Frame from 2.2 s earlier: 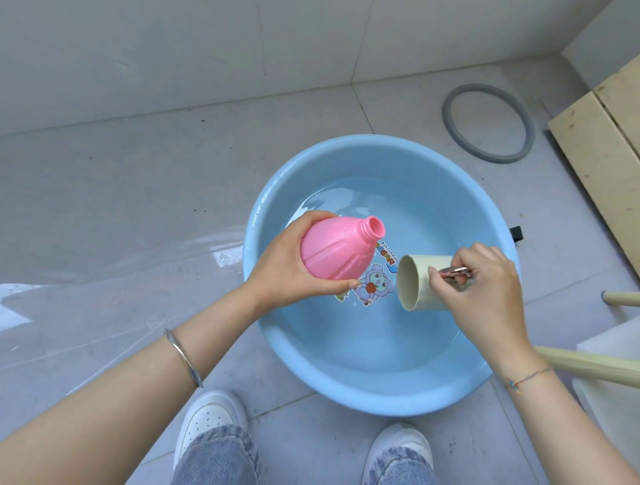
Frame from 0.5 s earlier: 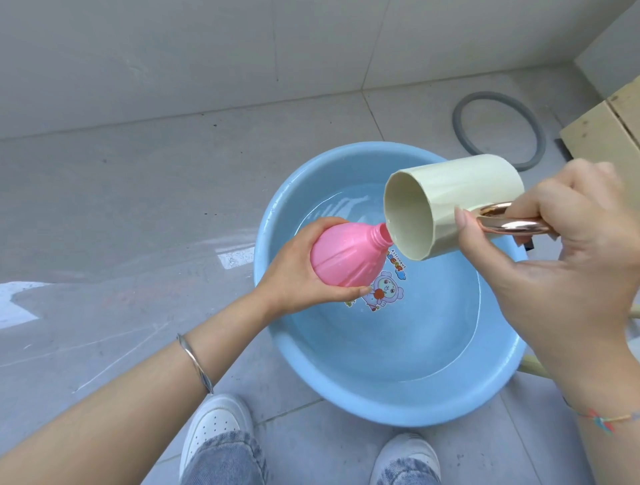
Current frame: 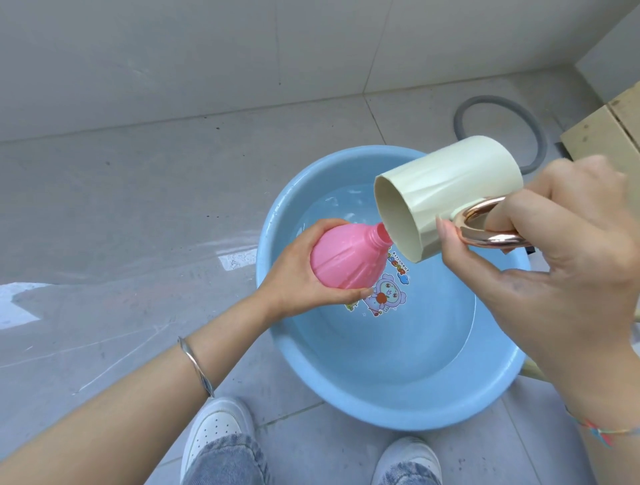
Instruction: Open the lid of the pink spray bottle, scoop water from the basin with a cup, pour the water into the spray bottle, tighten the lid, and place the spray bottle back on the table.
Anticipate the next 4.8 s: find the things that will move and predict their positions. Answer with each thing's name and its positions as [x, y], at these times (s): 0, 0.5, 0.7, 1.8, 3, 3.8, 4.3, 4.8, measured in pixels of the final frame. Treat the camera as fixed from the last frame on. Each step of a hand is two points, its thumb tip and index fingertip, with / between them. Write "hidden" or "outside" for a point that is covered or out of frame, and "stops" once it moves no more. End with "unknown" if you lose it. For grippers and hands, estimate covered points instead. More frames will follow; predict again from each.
pink spray bottle: [349, 256] [343, 249] [335, 247] hidden hidden hidden hidden hidden
cream mug with gold handle: [447, 202] [439, 194] [471, 229] hidden hidden hidden hidden hidden
left hand: [370, 295]/[350, 227] [368, 286]/[346, 219] [365, 271]/[334, 211] unknown

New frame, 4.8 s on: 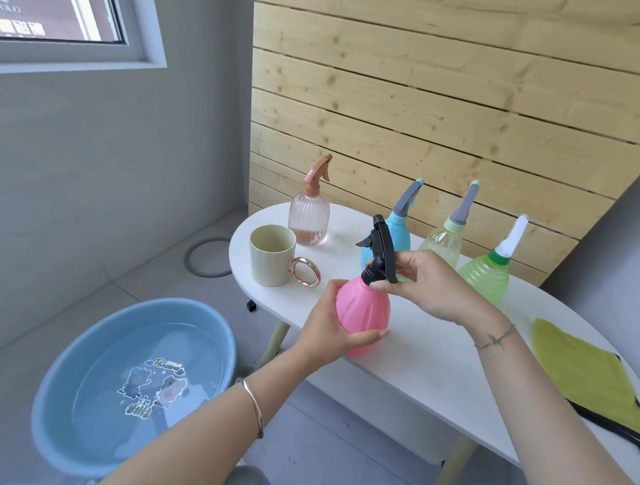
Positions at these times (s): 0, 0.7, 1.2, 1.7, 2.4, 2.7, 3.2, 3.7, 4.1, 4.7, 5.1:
pink spray bottle: [363, 313] [363, 313] [361, 315] [362, 315] [369, 311] [373, 316] [387, 313] [396, 314] [397, 319] [396, 317] [400, 322]
black spray head: [379, 252] [373, 251] [382, 254] [378, 254] [401, 257] [402, 259] [419, 257] [426, 260] stops
left hand: [387, 333]/[355, 287] [387, 332]/[355, 286] [386, 331]/[355, 286] [376, 344]/[357, 284] [389, 345]/[354, 286] [380, 343]/[361, 265] [394, 341]/[374, 283] [405, 345]/[382, 284] [397, 347]/[392, 286] [398, 353]/[385, 290] [383, 318]/[376, 270]
right hand: [370, 285]/[364, 270] [371, 284]/[362, 265] [356, 281]/[373, 271] [372, 290]/[364, 268] [371, 272]/[383, 263] [382, 284]/[380, 268] [392, 278]/[402, 265] [401, 280]/[407, 263] [410, 284]/[405, 267] [403, 284]/[408, 264] [402, 282]/[406, 269]

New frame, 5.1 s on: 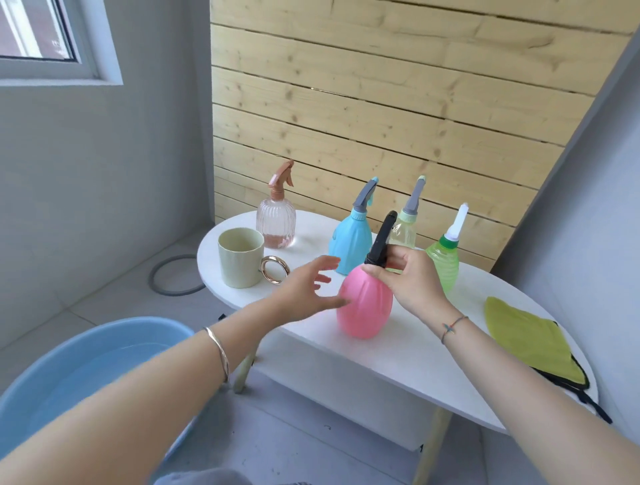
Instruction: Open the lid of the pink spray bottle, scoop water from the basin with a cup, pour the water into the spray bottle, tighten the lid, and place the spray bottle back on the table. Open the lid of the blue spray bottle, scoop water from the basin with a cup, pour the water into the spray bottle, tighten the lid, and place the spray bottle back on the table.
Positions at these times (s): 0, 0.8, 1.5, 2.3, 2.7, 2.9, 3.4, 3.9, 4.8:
pink spray bottle: [364, 302] [301, 222] [305, 226] [310, 227] stops
black spray head: [381, 239] [313, 172] [318, 180] stops
blue spray bottle: [351, 243] [351, 243] [351, 243] [351, 243] [345, 244] [353, 259] [366, 290] [376, 284] [367, 271]
grey and blue spray head: [365, 196] [365, 196] [365, 196] [365, 196] [373, 189] [392, 194] [407, 210] [421, 206] [413, 197]
left hand: [349, 300]/[339, 258] [276, 196]/[258, 186] [286, 210]/[270, 194] [325, 217]/[315, 200] [354, 266]/[317, 222] [371, 282]/[330, 230] [379, 309]/[372, 277] [374, 283]/[366, 268] [360, 266]/[350, 260]
right hand: [362, 265]/[365, 252] [300, 191]/[302, 187] [308, 198]/[308, 191] [349, 212]/[372, 205] [350, 206]/[356, 204] [368, 213]/[368, 207] [387, 231]/[376, 223] [400, 223]/[389, 217] [400, 214]/[392, 210]

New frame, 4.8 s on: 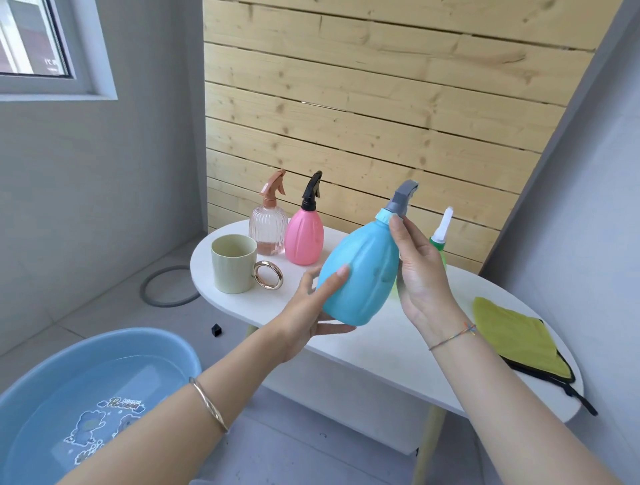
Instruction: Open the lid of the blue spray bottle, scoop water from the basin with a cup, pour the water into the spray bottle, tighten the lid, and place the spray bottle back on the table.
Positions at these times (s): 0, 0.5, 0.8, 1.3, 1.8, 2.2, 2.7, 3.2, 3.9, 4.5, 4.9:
cream mug with gold handle: [234, 263] [234, 263] [234, 263] [234, 263] [234, 263] [234, 263] [238, 262] [147, 261] [118, 379] [126, 402] [118, 410]
blue spray bottle: [359, 273] [360, 286] [358, 295] [323, 296] [303, 296] [293, 290] [199, 299] [52, 330] [38, 402] [53, 425] [50, 429]
grey and blue spray head: [399, 201] [392, 210] [414, 186] [368, 223] [343, 299] [338, 302] [338, 302] [338, 302] hidden hidden hidden
left hand: [351, 267]/[342, 264] [373, 301]/[355, 278] [362, 303]/[362, 294] [336, 317]/[319, 286] [320, 311]/[302, 279] [313, 298]/[288, 278] [208, 300]/[184, 291] [61, 335]/[46, 313] [51, 399]/[20, 387] [62, 426]/[38, 408] [62, 431]/[34, 412]
right hand: [388, 218]/[381, 215] [379, 228]/[374, 226] [407, 196]/[400, 198] [371, 231]/[369, 230] [342, 307]/[348, 306] [330, 274]/[331, 276] [270, 260]/[264, 269] [185, 252]/[186, 271] [113, 362]/[125, 365] [119, 390]/[136, 388] [121, 388]/[138, 392]

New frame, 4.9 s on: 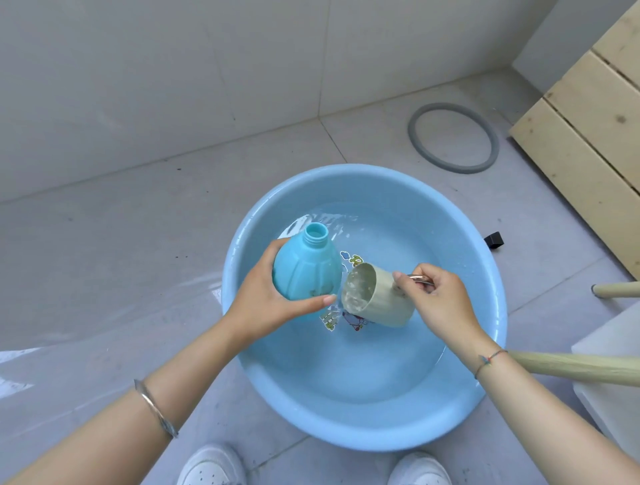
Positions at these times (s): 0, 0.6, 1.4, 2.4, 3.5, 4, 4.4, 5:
cream mug with gold handle: [378, 295] [407, 262] [399, 255] [399, 244] [381, 229] [371, 227] [412, 266] [396, 305]
blue spray bottle: [307, 266] [318, 280] [324, 290] [326, 290] [326, 289] [324, 288] [321, 283] [321, 282]
left hand: [334, 303]/[307, 244] [340, 320]/[320, 255] [341, 330]/[326, 267] [342, 330]/[326, 266] [342, 328]/[325, 266] [342, 327]/[324, 263] [342, 321]/[321, 259] [341, 321]/[319, 257]
right hand: [393, 271]/[415, 296] [460, 253]/[498, 278] [441, 239]/[492, 269] [437, 233]/[488, 257] [405, 233]/[441, 254] [394, 240]/[424, 265] [440, 252]/[466, 271] [401, 298]/[424, 306]

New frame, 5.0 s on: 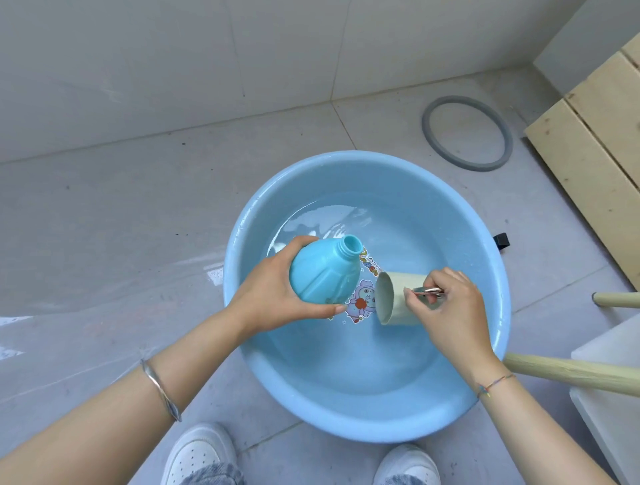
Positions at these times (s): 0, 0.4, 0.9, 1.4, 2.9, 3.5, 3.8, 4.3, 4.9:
cream mug with gold handle: [403, 299] [407, 276] [418, 241] [415, 237] [420, 222] [408, 214] [413, 221] [414, 288] [401, 288]
right hand: [405, 292]/[429, 302] [444, 263]/[474, 289] [475, 226]/[512, 264] [462, 224]/[504, 256] [377, 247]/[413, 270] [413, 228]/[442, 258] [434, 220]/[465, 249] [417, 280]/[441, 294] [423, 273]/[453, 294]

